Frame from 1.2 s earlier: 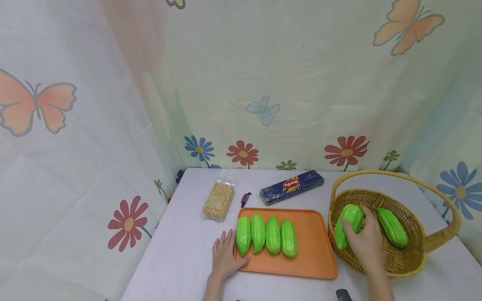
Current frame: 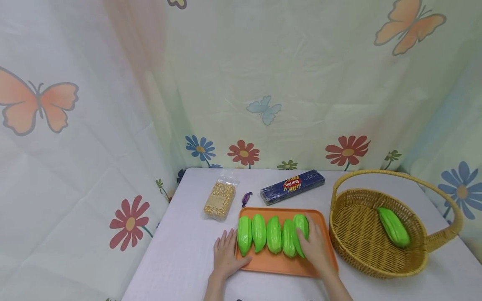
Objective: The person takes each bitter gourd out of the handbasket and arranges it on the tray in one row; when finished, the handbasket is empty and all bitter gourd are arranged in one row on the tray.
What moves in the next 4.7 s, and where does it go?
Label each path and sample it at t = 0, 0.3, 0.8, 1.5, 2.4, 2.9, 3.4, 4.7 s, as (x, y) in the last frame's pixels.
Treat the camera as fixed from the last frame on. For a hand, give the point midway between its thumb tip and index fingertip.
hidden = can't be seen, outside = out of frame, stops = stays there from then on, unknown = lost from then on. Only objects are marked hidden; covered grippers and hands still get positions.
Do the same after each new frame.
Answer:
green bitter gourd: (394, 227) (394, 227) (394, 227) (394, 227) (394, 227) (394, 227) (394, 227) (380, 223)
right hand: (313, 220) (316, 223) (316, 226) (316, 224) (340, 203) (377, 191) (411, 196) (390, 206)

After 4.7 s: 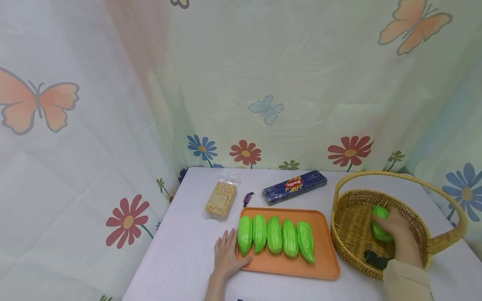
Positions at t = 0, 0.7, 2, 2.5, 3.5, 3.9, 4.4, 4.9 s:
green bitter gourd: (382, 224) (364, 202) (342, 222) (326, 228) (318, 236) (318, 237) (319, 238) hidden
right hand: (392, 207) (375, 191) (356, 210) (337, 217) (329, 230) (329, 231) (324, 231) unknown

